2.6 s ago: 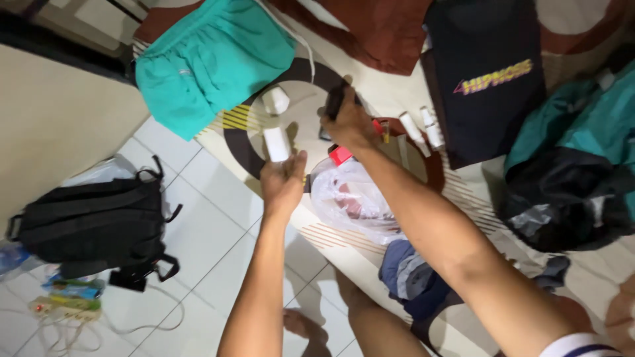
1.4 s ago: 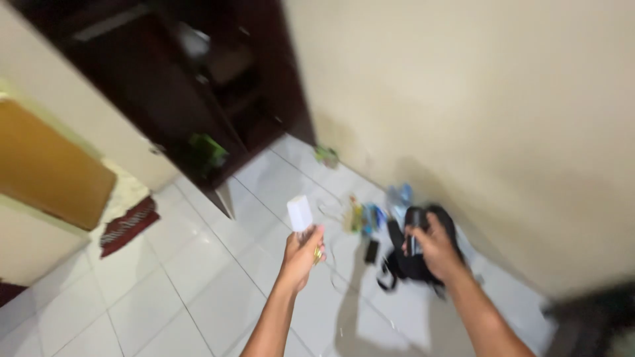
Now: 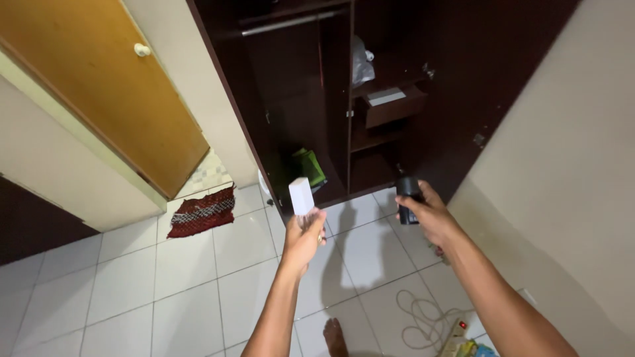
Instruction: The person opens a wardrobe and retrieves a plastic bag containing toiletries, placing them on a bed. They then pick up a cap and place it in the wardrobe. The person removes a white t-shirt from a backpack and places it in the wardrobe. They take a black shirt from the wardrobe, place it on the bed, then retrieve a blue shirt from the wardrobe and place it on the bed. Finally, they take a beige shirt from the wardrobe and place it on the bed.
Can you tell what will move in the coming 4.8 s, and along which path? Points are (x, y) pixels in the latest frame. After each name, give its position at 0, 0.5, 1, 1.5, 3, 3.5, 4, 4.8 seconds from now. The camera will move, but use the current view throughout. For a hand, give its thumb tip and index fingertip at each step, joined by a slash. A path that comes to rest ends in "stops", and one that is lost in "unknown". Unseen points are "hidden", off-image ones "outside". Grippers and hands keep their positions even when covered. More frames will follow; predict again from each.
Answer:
clear perfume bottle with white cap: (303, 203) (279, 138) (318, 132) (489, 203) hidden hidden hidden hidden
black deodorant bottle: (408, 198) (370, 142) (388, 132) (551, 264) hidden hidden hidden hidden
left hand: (324, 214)/(321, 214) (294, 138)/(267, 129) (331, 139)/(322, 132) (488, 214)/(486, 206) unknown
right hand: (397, 199)/(402, 190) (362, 140)/(368, 134) (383, 128)/(387, 129) (534, 258)/(552, 262) unknown

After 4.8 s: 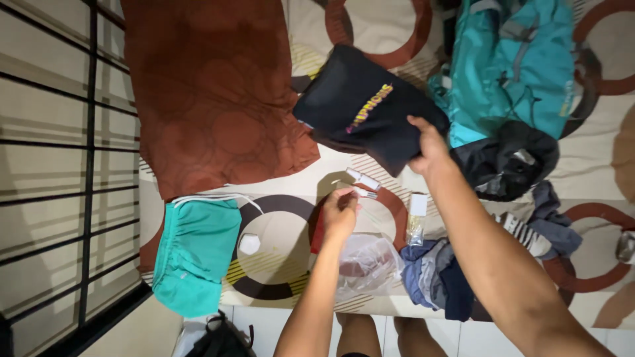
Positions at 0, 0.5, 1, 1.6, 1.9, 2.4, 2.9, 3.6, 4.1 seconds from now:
folded shirt stack with black HIPNOSIS T-shirt: (367, 109) (384, 152) (527, 123) (552, 239) (444, 252) hidden outside outside outside
right hand: (409, 117)/(399, 118) (413, 186)/(411, 171) (549, 351)/(569, 306) unknown

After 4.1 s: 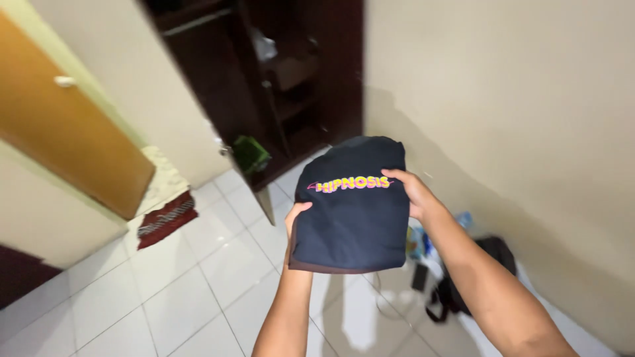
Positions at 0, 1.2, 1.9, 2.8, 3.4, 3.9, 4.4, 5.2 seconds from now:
folded shirt stack with black HIPNOSIS T-shirt: (351, 203) outside outside outside outside outside outside outside
left hand: (309, 202)/(322, 194) outside outside outside outside outside outside outside
right hand: (386, 171)/(374, 177) outside outside outside outside outside outside outside

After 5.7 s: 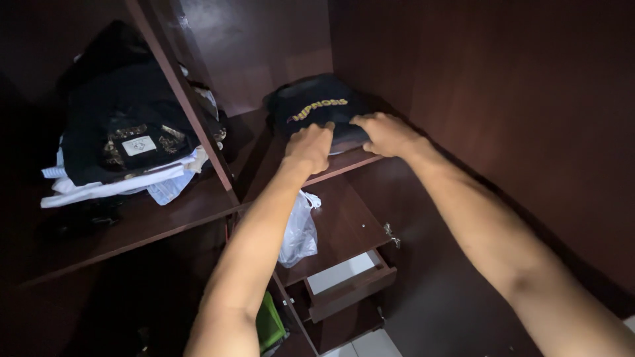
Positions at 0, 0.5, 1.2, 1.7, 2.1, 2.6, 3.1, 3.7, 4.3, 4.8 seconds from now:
folded shirt stack with black HIPNOSIS T-shirt: (322, 112) (315, 119) (304, 126) (304, 126) (304, 126) (304, 126) (304, 126) (304, 126) hidden hidden
pile of folded black and white shirts: (127, 134) (127, 134) (127, 134) (127, 134) (105, 146) (96, 141) (91, 125) (26, 224) (26, 224) hidden
left hand: (322, 157)/(329, 127) (344, 153)/(326, 129) (302, 193)/(302, 167) (108, 228)/(96, 236) (50, 264)/(37, 263) (47, 270)/(35, 267) (79, 255)/(68, 254) (160, 256)/(152, 263) outside unknown
right hand: (368, 148)/(353, 120) (353, 138)/(350, 124) (309, 166)/(307, 145) (125, 217)/(120, 202) (69, 197)/(37, 154) (82, 161)/(80, 137) (108, 137)/(118, 114) (131, 231)/(118, 195) outside unknown

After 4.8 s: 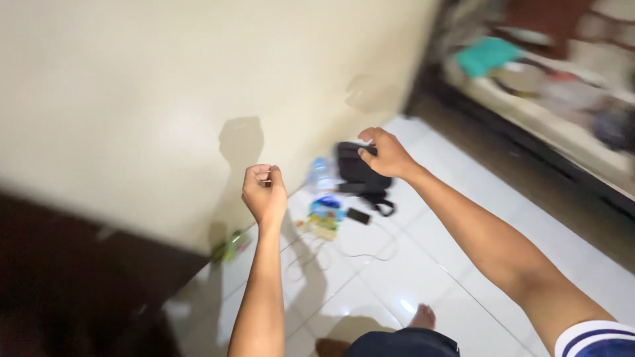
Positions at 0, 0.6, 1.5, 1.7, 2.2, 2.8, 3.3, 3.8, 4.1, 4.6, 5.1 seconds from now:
left hand: (274, 168)/(269, 170) (596, 115)/(588, 112) outside outside outside outside outside outside outside outside outside
right hand: (361, 152)/(362, 137) outside outside outside outside outside outside outside outside outside outside

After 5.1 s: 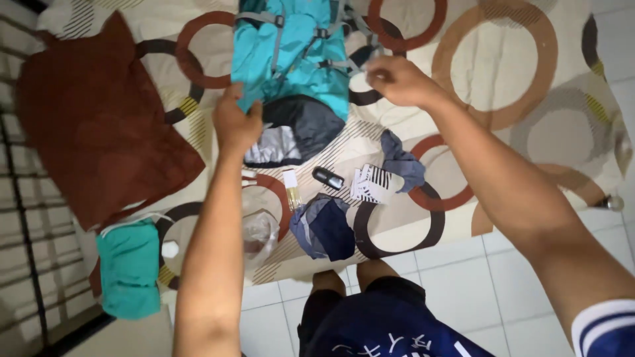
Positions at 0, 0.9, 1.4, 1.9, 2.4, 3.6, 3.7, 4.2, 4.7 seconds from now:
teal backpack with black top: (291, 74) (279, 292) hidden hidden hidden hidden hidden hidden hidden
black backpack with blue lining: outside outside outside outside outside (221, 353) (223, 347) (214, 339) (225, 340)
left hand: (256, 103)/(243, 87) outside outside outside outside outside outside outside outside
right hand: (371, 84)/(367, 74) outside outside outside outside outside outside outside outside

